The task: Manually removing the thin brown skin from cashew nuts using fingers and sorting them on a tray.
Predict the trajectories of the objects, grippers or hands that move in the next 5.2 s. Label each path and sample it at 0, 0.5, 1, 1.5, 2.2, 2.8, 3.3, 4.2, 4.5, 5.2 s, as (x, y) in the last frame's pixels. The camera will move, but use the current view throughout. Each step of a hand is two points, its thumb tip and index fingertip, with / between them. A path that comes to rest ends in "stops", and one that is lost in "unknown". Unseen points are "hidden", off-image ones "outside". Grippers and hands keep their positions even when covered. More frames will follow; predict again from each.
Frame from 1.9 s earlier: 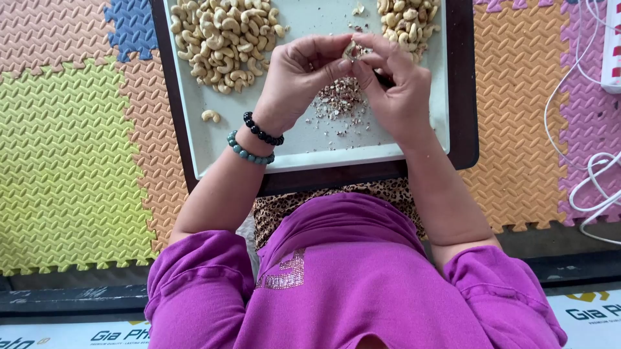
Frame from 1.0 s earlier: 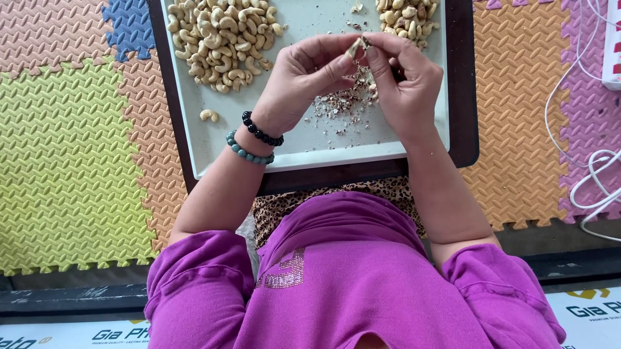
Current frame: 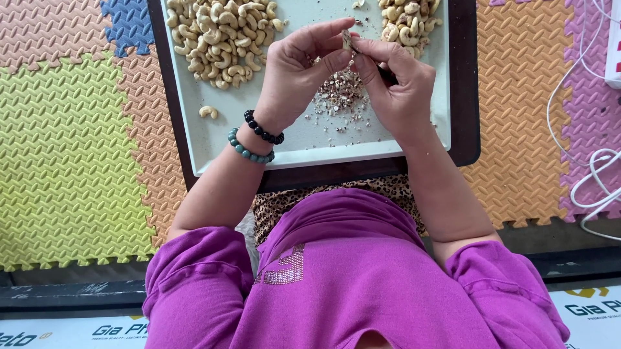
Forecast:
small black-handled peeling knife: (387, 76) (386, 76) (387, 76) (383, 75) (387, 74) (390, 77) (388, 74) (400, 70) (391, 75) (386, 75)
left hand: (349, 61)/(346, 23) (347, 58)/(352, 31) (344, 54)/(339, 18) (347, 61)/(344, 28) (347, 61)/(349, 29) (347, 61)/(351, 32) (344, 58)/(352, 37) (343, 65)/(354, 29) (338, 51)/(345, 19) (339, 55)/(344, 27)
right hand: (355, 60)/(355, 43) (352, 61)/(354, 44) (353, 62)/(359, 34) (354, 59)/(358, 47) (355, 60)/(358, 46) (355, 62)/(362, 40) (357, 59)/(362, 41) (370, 50)/(371, 29) (360, 60)/(366, 31) (356, 59)/(358, 41)

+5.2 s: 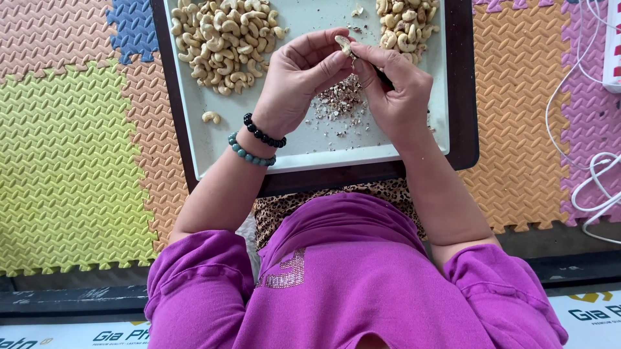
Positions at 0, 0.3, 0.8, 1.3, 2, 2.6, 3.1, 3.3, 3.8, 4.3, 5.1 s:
curved cashew nut: (343, 45) (345, 46) (347, 49) (347, 50) (351, 55) (348, 59) (347, 58) (347, 60) (351, 61) (349, 56) (342, 46)
left hand: (338, 59)/(342, 32) (341, 61)/(345, 32) (340, 65)/(348, 36) (341, 65)/(346, 39) (344, 69)/(351, 43) (341, 71)/(347, 52) (341, 69)/(347, 52) (341, 70)/(347, 53) (343, 74)/(348, 57) (339, 68)/(344, 46) (334, 56)/(340, 33)
right hand: (355, 63)/(356, 46) (355, 65)/(358, 44) (358, 63)/(358, 50) (353, 64)/(358, 46) (356, 62)/(360, 44) (352, 68)/(353, 53) (347, 74)/(352, 51) (350, 73)/(352, 54) (357, 70)/(357, 57) (357, 64)/(360, 37) (352, 67)/(356, 43)

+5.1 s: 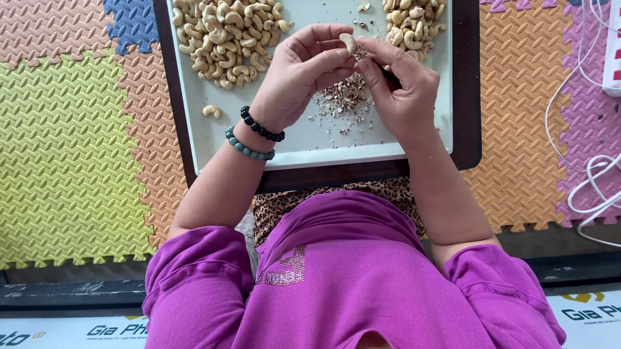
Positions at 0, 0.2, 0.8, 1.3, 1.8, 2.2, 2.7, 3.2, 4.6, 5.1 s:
curved cashew nut: (348, 43) (347, 40) (347, 44) (351, 46) (353, 51) (354, 57) (354, 54) (354, 52) (356, 47) (359, 53)
left hand: (341, 53)/(347, 30) (339, 50)/(345, 31) (342, 55)/(345, 37) (344, 55)/(349, 38) (346, 60)/(351, 40) (349, 67)/(354, 46) (346, 64)/(353, 41) (347, 62)/(352, 32) (342, 55)/(351, 33) (344, 61)/(356, 38)

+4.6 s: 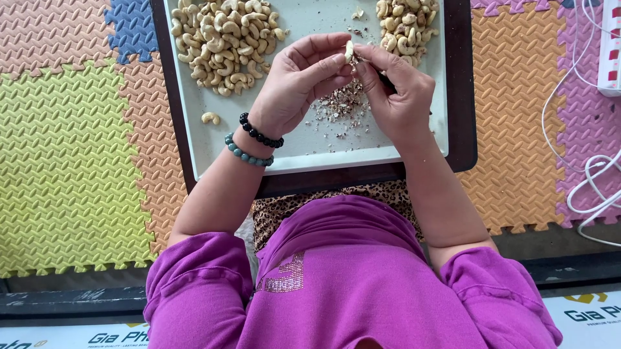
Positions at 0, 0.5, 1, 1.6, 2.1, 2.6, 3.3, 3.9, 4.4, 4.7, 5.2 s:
small black-handled peeling knife: (386, 82) (391, 81) (391, 82) (395, 80) (391, 79) (421, 70) (382, 62) (381, 89) (380, 84) (377, 84) (389, 82)
left hand: (336, 60)/(344, 38) (338, 66)/(349, 43) (334, 61)/(348, 41) (334, 61)/(347, 49) (340, 64)/(346, 56) (276, 18)/(269, 1) (344, 70)/(347, 52) (337, 75)/(337, 46) (341, 72)/(341, 47) (337, 72)/(337, 47) (327, 61)/(336, 60)
right hand: (359, 66)/(359, 48) (360, 63)/(360, 49) (360, 64)/(363, 44) (364, 61)/(367, 44) (362, 59)/(362, 45) (399, 60)/(413, 17) (363, 63)/(378, 19) (343, 81)/(348, 51) (343, 76)/(348, 47) (346, 74)/(347, 48) (353, 65)/(345, 50)

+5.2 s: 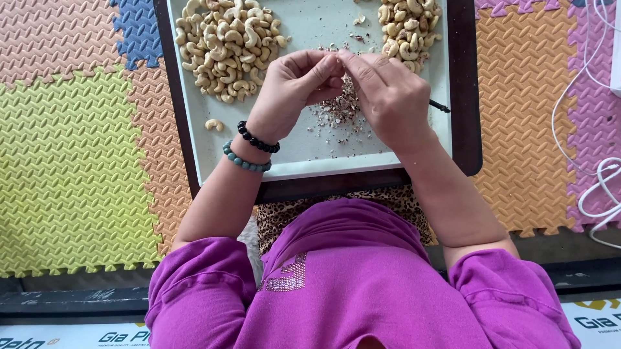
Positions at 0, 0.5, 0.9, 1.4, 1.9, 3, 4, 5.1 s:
small black-handled peeling knife: (390, 82) (382, 87) (376, 83) (383, 87) (381, 83) (379, 84) (390, 82) (377, 83)
left hand: (328, 63)/(338, 62) (337, 73)/(336, 44) (338, 72)/(336, 44) (336, 74)/(336, 44) (332, 69)/(338, 45) (338, 70)/(342, 42) (334, 66)/(343, 55) (342, 76)/(340, 48)
right hand: (354, 66)/(345, 51) (349, 77)/(349, 49) (346, 73)/(347, 54) (351, 78)/(350, 52) (349, 67)/(346, 54) (342, 74)/(346, 49) (349, 68)/(345, 55) (347, 67)/(345, 49)

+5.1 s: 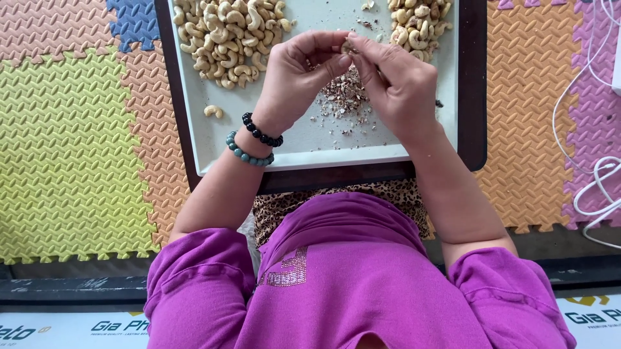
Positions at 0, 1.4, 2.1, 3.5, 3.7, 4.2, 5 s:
small black-handled peeling knife: (386, 75) (391, 71) (388, 73) (444, 47) (450, 79) (434, 75) (414, 63)
left hand: (349, 66)/(348, 37) (350, 64)/(349, 37) (348, 68)/(349, 43) (281, 5)/outside (267, 5)/outside (352, 69)/(367, 52) (353, 64)/(362, 42)
right hand: (355, 58)/(354, 38) (358, 60)/(351, 40) (357, 63)/(353, 44) (413, 31)/(431, 2) (415, 67)/(406, 31) (389, 69)/(384, 24) (361, 67)/(391, 6)

